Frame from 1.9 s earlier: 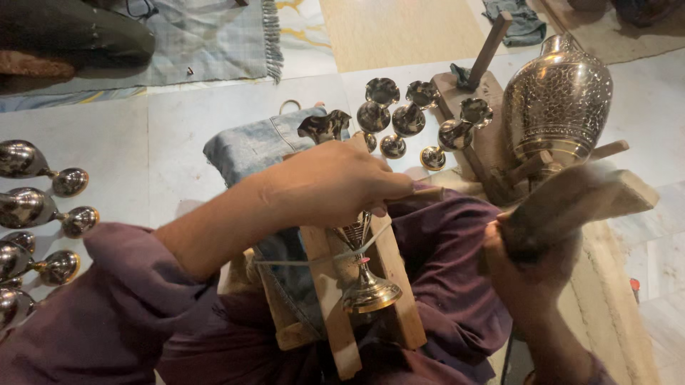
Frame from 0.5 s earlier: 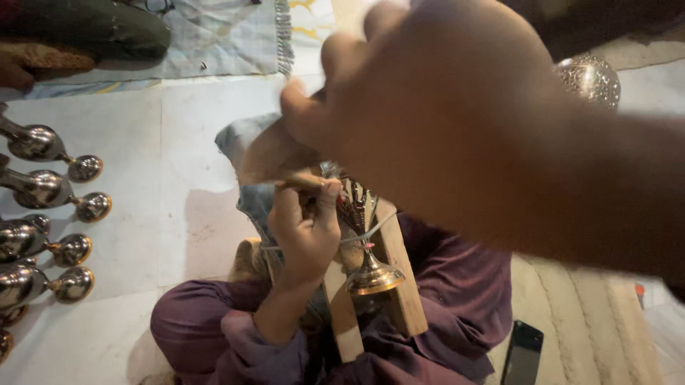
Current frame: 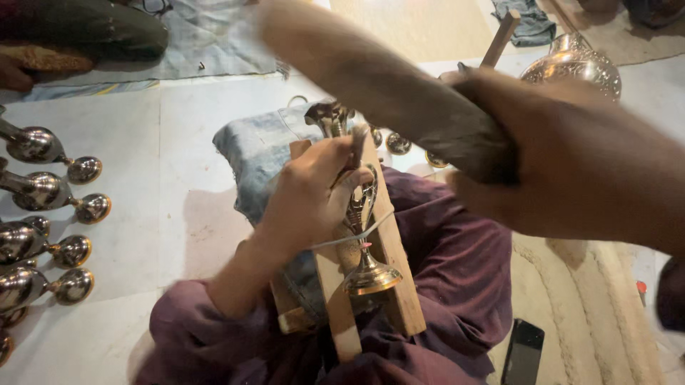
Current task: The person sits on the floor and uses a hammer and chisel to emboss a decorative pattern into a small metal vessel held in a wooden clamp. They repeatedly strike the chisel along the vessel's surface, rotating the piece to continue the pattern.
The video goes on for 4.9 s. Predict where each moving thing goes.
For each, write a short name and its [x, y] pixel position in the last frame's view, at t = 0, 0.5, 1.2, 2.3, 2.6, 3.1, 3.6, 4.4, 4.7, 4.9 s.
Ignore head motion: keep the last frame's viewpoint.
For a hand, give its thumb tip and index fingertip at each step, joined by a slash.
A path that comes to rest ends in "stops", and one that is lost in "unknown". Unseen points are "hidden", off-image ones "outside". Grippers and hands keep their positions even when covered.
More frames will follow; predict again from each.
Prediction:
wooden mallet stick: [449, 128] [534, 172] [531, 197] [391, 104] [450, 113] [522, 182] [505, 167] [486, 154] [481, 164] [500, 177]
metal chisel: [356, 155] [389, 160] [399, 188] [310, 195] [354, 167] [390, 191] [351, 181] [351, 194] [346, 201] [371, 196]
left hand: [363, 178]/[354, 151] [373, 183]/[382, 164] [367, 198]/[385, 187] [333, 194]/[319, 192] [364, 186]/[354, 164] [378, 207]/[386, 188] [362, 199]/[354, 168] [350, 209]/[350, 187] [352, 207]/[354, 189] [363, 212]/[374, 191]
right hand: [464, 191]/[460, 119] [510, 195]/[531, 126] [500, 218]/[529, 180] [378, 141]/[301, 75] [468, 148]/[446, 67] [513, 190]/[544, 138] [492, 194]/[517, 148] [485, 180]/[503, 105] [490, 174]/[493, 116] [500, 191]/[523, 146]

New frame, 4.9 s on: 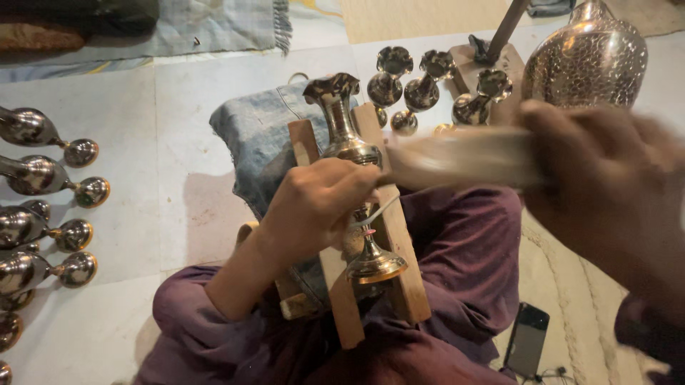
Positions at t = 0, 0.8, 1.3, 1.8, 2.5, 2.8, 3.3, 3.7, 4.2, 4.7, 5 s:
wooden mallet stick: [514, 158] [437, 260] [486, 164] [504, 89] [445, 50] [479, 58] [530, 151] [504, 73] [420, 46] [316, 41] [386, 66]
metal chisel: [375, 180] [374, 237] [368, 134] [373, 139] [356, 129] [363, 123] [403, 163] [336, 132] [329, 145] [320, 165] [317, 169]
left hand: [366, 196]/[378, 174] [395, 246]/[391, 238] [371, 160]/[370, 122] [379, 165]/[378, 137] [358, 150]/[355, 127] [372, 152]/[366, 123] [369, 182]/[395, 167] [361, 150]/[339, 133] [350, 158]/[331, 151] [345, 166]/[328, 178] [341, 167]/[326, 174]
right hand: [513, 174]/[541, 125] [427, 301]/[409, 259] [473, 205]/[487, 161] [513, 105]/[516, 48] [479, 80]/[481, 39] [509, 86]/[502, 32] [492, 157]/[518, 114] [508, 111]/[520, 62] [426, 64]/[410, 8] [403, 82]/[369, 11] [408, 57]/[398, 7]

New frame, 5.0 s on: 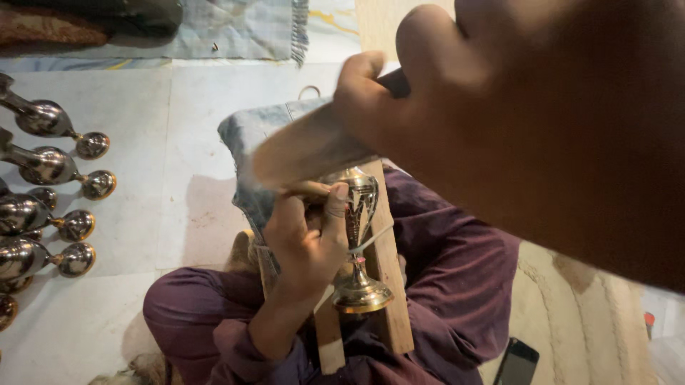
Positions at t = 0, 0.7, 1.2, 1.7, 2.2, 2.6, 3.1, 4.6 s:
wooden mallet stick: [385, 107] [428, 97] [519, 138] [487, 106] [511, 109] [546, 130] [501, 99] [418, 259]
metal chisel: [316, 189] [330, 175] [406, 159] [340, 161] [377, 162] [360, 150] [367, 158] hidden
small fluted brass vase: [356, 203] [356, 203] [356, 203] [356, 203] [356, 203] [356, 203] [356, 203] [357, 180]
wooden clamp stand with denim padding: [319, 240] [319, 240] [319, 240] [319, 240] [319, 240] [319, 240] [319, 240] [322, 221]
left hand: [340, 189]/[324, 194] [355, 178]/[337, 179] [392, 182]/[385, 173] [361, 179]/[345, 166] [380, 182]/[375, 159] [370, 174]/[364, 156] [372, 180]/[375, 137] [264, 273]/[270, 276]
right hand: [407, 100]/[401, 54] [479, 97]/[459, 58] [527, 166]/[540, 117] [513, 127]/[514, 90] [508, 137]/[523, 96] [518, 167]/[562, 126] [502, 124]/[511, 67] [402, 278]/[395, 261]

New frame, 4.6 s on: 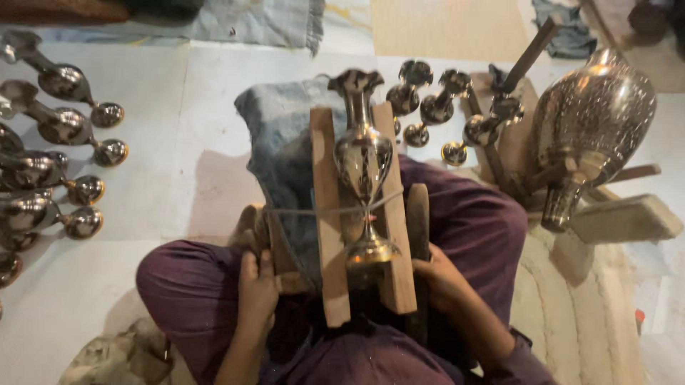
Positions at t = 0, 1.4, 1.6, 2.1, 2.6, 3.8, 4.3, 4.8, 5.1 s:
wooden mallet stick: [418, 246] [475, 185] [515, 173] [493, 132] [498, 145] [324, 39] [382, 5] outside outside
metal chisel: hidden [358, 177] [358, 178] hidden hidden [328, 121] [343, 116] [334, 117] [330, 121]
small fluted brass vase: [364, 164] [363, 186] stops
left hand: [266, 251]/[272, 255] [381, 192]/[367, 176] [383, 192]/[368, 169] [360, 218]/[365, 182] [365, 226]/[359, 195] [349, 128]/[338, 131] [362, 132]/[354, 125] [357, 130]/[347, 129] [352, 129]/[341, 132]
right hand: [402, 263]/[395, 247] [463, 230]/[473, 188] [504, 191]/[512, 143] [503, 159]/[514, 74] [527, 163]/[513, 104] [381, 31]/[372, 19] [417, 23]/[414, 12] [416, 9]/[400, 2] [403, 30]/[387, 22]

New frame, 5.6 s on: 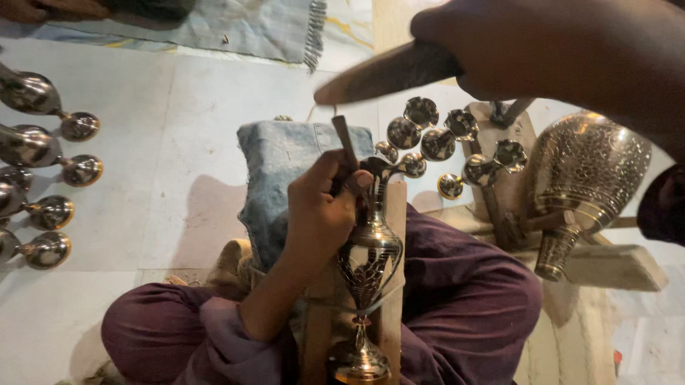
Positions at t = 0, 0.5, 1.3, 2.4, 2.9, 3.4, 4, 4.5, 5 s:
wooden mallet stick: [428, 62] [446, 71] [443, 60] [486, 43] [473, 98] [488, 131] [344, 151] [415, 78] [350, 49]
metal chisel: [349, 153] [356, 154] [351, 156] [353, 158] [371, 154] [382, 155] [306, 179] [328, 156] [323, 168]
left hand: [367, 174]/[359, 163] [370, 175]/[361, 165] [368, 175]/[352, 168] [365, 174]/[356, 164] [374, 178]/[365, 166] [381, 179]/[369, 169] [318, 185]/[306, 171] [356, 175]/[337, 164] [349, 176]/[333, 178]
right hand: [457, 73]/[443, 55] [476, 78]/[463, 58] [478, 74]/[476, 53] [479, 96]/[492, 45] [480, 119]/[486, 85] [478, 145]/[484, 122] [359, 178]/[366, 143] [411, 119]/[425, 86] [402, 54]/[381, 37]

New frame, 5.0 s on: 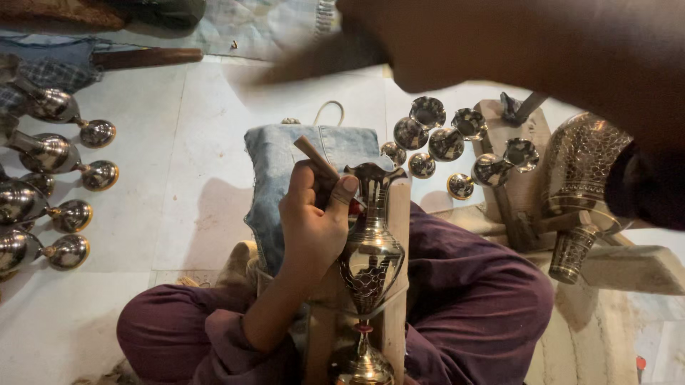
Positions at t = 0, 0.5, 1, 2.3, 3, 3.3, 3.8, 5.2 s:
wooden mallet stick: [353, 51] [393, 48] [464, 67] [479, 77] [430, 126] [359, 143] [399, 82] [434, 82]
metal chisel: [327, 170] [342, 158] [356, 156] [364, 154] [323, 173] [305, 172] [326, 166] [361, 160]
left hand: [354, 178]/[338, 180] [365, 176]/[352, 173] [369, 180]/[361, 171] [374, 177]/[364, 167] [347, 180]/[335, 176] [327, 177]/[318, 174] [350, 175]/[336, 175] [366, 186]/[362, 154]
right hand: [406, 54]/[384, 38] [441, 72]/[418, 51] [489, 90]/[467, 62] [502, 99]/[491, 66] [424, 170]/[425, 141] [362, 181]/[369, 146] [432, 113]/[421, 80] [461, 94]/[446, 65]

